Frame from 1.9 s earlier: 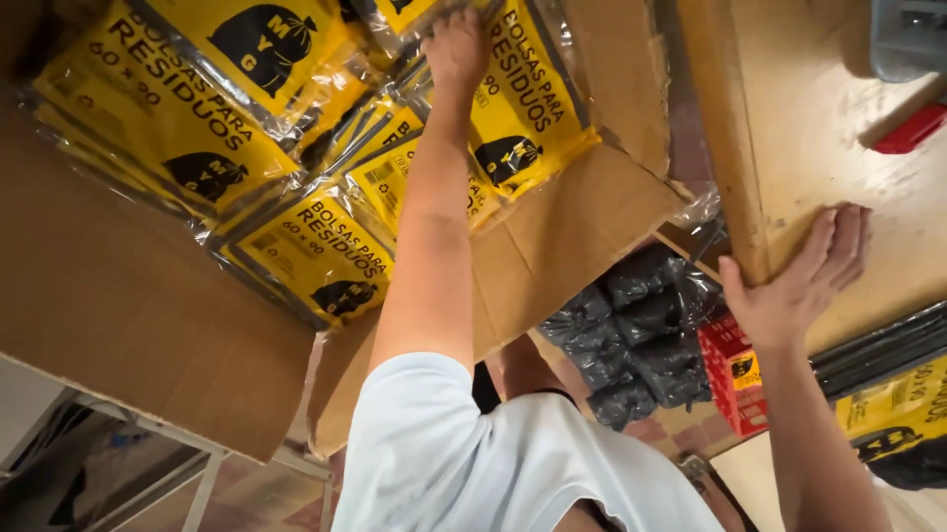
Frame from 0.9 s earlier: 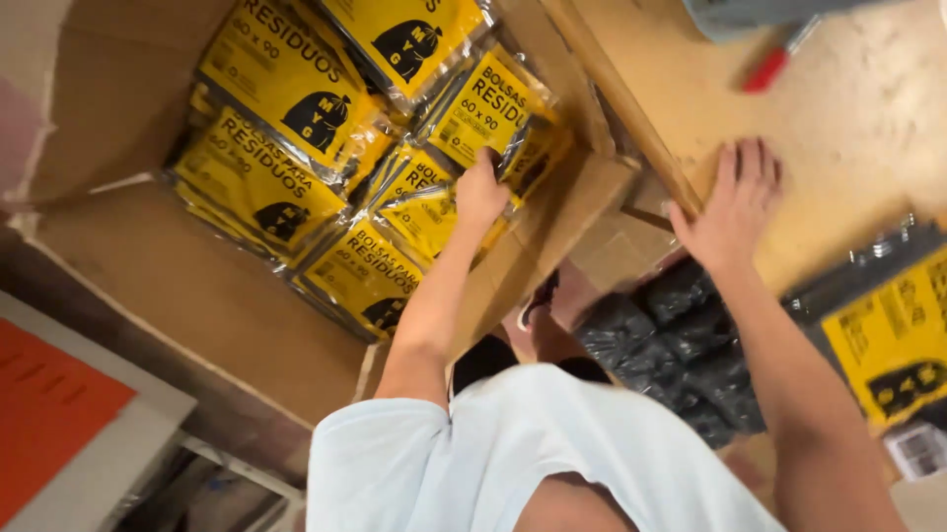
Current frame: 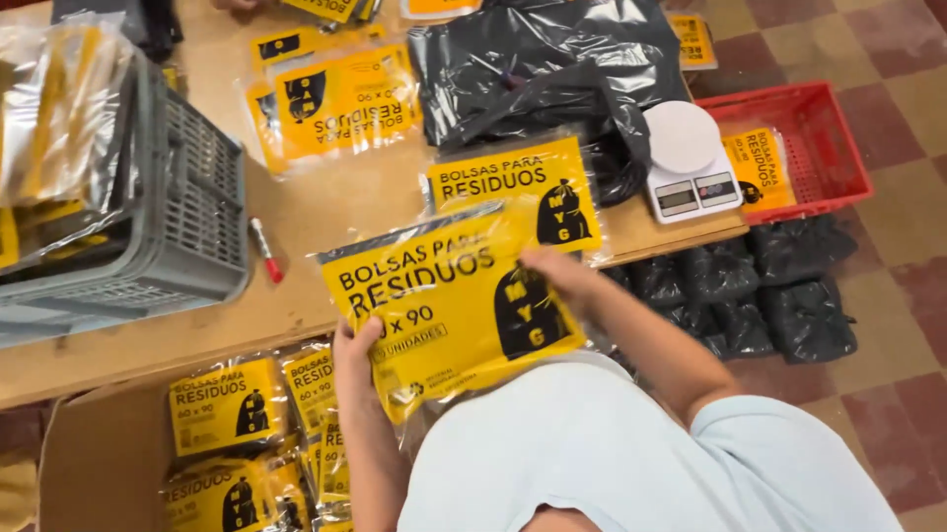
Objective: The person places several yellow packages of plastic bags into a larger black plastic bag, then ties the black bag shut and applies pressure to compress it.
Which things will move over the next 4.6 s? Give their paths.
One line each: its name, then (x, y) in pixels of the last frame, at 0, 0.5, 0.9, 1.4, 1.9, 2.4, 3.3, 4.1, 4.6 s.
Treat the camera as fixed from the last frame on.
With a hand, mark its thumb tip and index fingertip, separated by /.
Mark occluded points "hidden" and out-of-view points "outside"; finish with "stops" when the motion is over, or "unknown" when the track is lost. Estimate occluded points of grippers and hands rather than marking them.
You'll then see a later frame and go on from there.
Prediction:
first bunch of yellow bag packages: (451, 307) (611, 254) (550, 203) (524, 203) stops
second bunch of yellow bag packages: hidden hidden hidden hidden hidden (325, 394) (341, 376) (259, 407) (404, 354)
left hand: (390, 318)/(365, 303) (523, 279)/(530, 273) (469, 213)/(452, 197) (456, 214)/(440, 204) (377, 358)/(372, 357) (330, 415)/(324, 421) (323, 396)/(313, 395) (294, 447)/(280, 453) (352, 405)/(312, 393)
right hand: (512, 252)/(513, 258) (637, 204)/(660, 227) (626, 164)/(640, 181) (518, 219)/(509, 173) (436, 282)/(410, 252) (337, 349)/(298, 310) (340, 334)/(301, 301) (342, 338)/(300, 302) (451, 294)/(447, 288)

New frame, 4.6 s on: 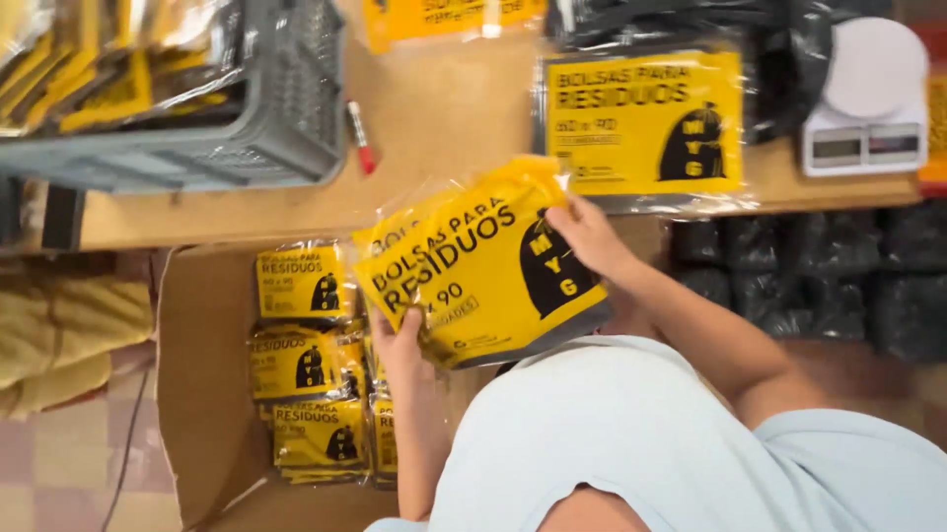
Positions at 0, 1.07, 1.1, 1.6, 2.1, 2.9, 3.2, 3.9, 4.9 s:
second bunch of yellow bag packages: (481, 269) (665, 105) (664, 107) (638, 126) (644, 116) (645, 133) (649, 126) (614, 134) (700, 55)
left hand: (423, 307)/(386, 289) (570, 118)/(553, 118) (572, 117)/(549, 118) (569, 120)/(534, 115) (563, 114)/(526, 112) (566, 152)/(539, 129) (559, 119)/(528, 135) (579, 104)/(524, 140) (658, 32)/(590, 33)
right hand: (541, 216)/(536, 209) (764, 91)/(763, 92) (762, 96)/(761, 96) (689, 94)/(713, 131) (662, 69)/(702, 8) (613, 102)/(641, 96) (691, 83)/(768, 43) (613, 143)/(651, 151) (725, 83)/(737, 60)

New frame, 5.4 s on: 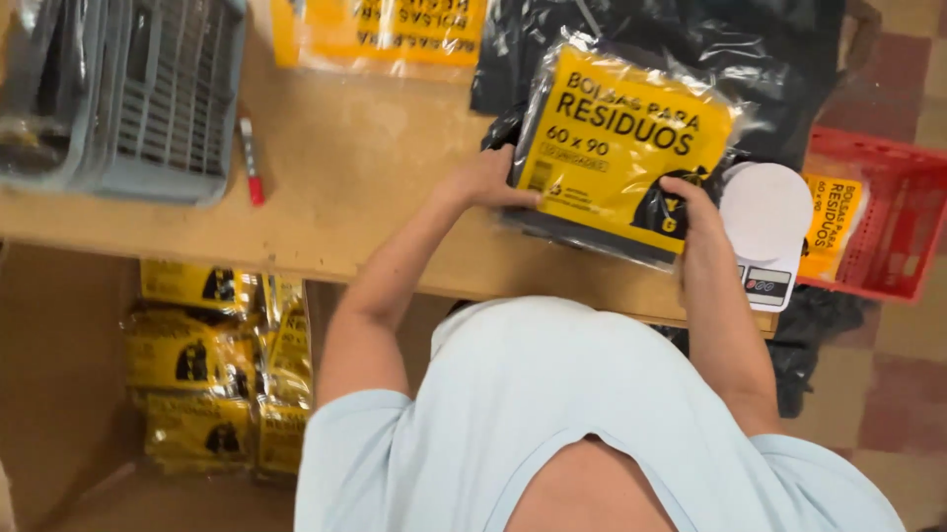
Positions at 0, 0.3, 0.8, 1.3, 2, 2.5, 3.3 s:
second bunch of yellow bag packages: (624, 151) (612, 163) (578, 211) (570, 207) (584, 213) (579, 208) (531, 206)
large black plastic bag: (511, 148) (499, 215) (474, 251) (471, 214) (501, 166) (501, 183) (469, 198)
left hand: (549, 206)/(510, 165) (488, 258)/(489, 262) (455, 190)/(461, 200) (498, 96)/(508, 81) (542, 216)/(516, 155) (537, 287)/(519, 288) (502, 316)/(499, 316)
right hand: (646, 177)/(663, 179) (644, 184)/(661, 176) (594, 230)/(625, 224) (602, 244)/(607, 220) (588, 234)/(600, 220) (559, 224)/(571, 231) (516, 214)/(518, 220)

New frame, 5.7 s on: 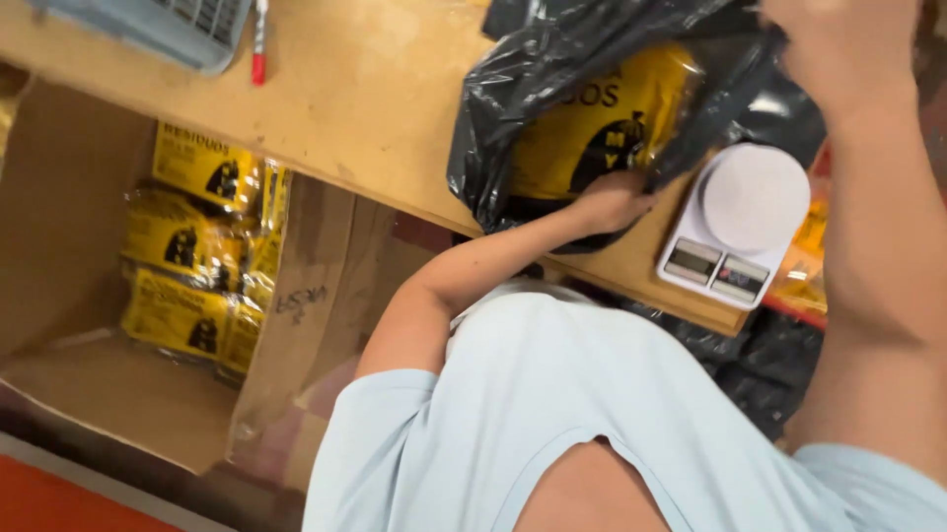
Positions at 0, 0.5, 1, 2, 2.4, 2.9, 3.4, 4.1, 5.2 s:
large black plastic bag: (592, 96) (594, 125) (585, 131) stops
third bunch of yellow bag packages: hidden hidden (321, 198) (321, 198) (321, 198) (318, 196) (308, 202) (302, 198) (264, 192)
left hand: (667, 195)/(647, 200) (461, 227)/(466, 228) (255, 249)/(263, 254) (278, 256)/(290, 262) (281, 231)/(283, 243) (294, 197)/(275, 197) (295, 219)/(291, 203) (287, 202)/(285, 199) (256, 224)/(255, 218)
right hand: (814, 53)/(777, 31) (639, 150)/(604, 89) (302, 194)/(287, 151) (261, 161)/(233, 115) (255, 164)/(231, 121) (271, 158)/(245, 114) (277, 159)/(251, 118) (276, 161)/(250, 118) (267, 161)/(240, 116)

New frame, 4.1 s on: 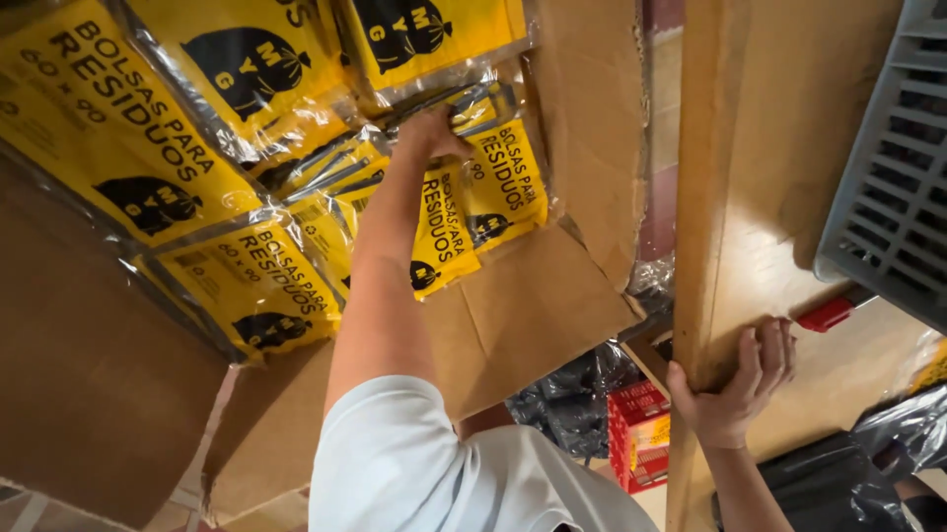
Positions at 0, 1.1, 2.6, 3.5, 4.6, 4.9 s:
third bunch of yellow bag packages: (473, 133) (523, 202) outside (902, 363) (885, 430) (885, 430)
left hand: (475, 151)/(456, 112) (496, 266)/(476, 220) outside (945, 350)/(914, 287) (733, 410)/(714, 395) (731, 405)/(689, 385)
right hand: (680, 357)/(749, 330) (679, 353)/(752, 323) outside (773, 461)/(781, 439) (795, 495)/(823, 497) (721, 451)/(770, 440)

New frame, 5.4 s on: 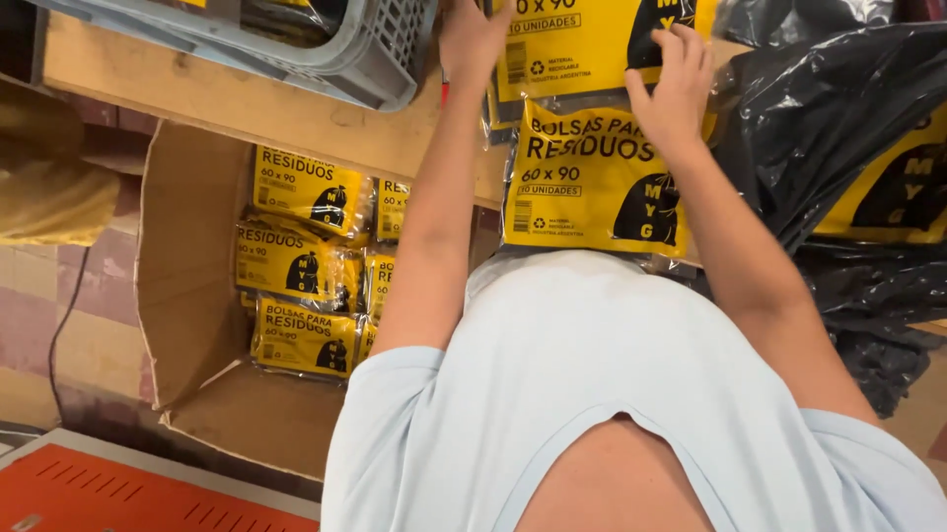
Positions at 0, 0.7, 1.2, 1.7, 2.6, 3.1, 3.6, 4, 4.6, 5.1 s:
third bunch of yellow bag packages: (599, 44) (594, 60) (591, 71) (591, 71) (589, 3) outside outside (597, 4) (608, 17) (608, 17)
yellow bag package: hidden (694, 54) (610, 165) (619, 177) (605, 190) stops
yellow bag package: hidden hidden hidden hidden hidden hidden hidden outside (580, 110) (585, 120)
left hand: (512, 5)/outside (601, 62)/(593, 28) (535, 152)/(519, 149) (559, 183)/(532, 162) (513, 89)/(460, 66) (524, 9)/(481, 1) (506, 15)/outside outside (515, 82)/(498, 50) (524, 95)/(516, 96)
right hand: (628, 72)/(647, 43) (784, 31)/(838, 2) (693, 191)/(703, 193) (675, 209)/(686, 198) (655, 31)/(715, 8) (657, 35)/(698, 20) (653, 39)/(694, 21) outside (638, 107)/(666, 83) (662, 117)/(669, 108)

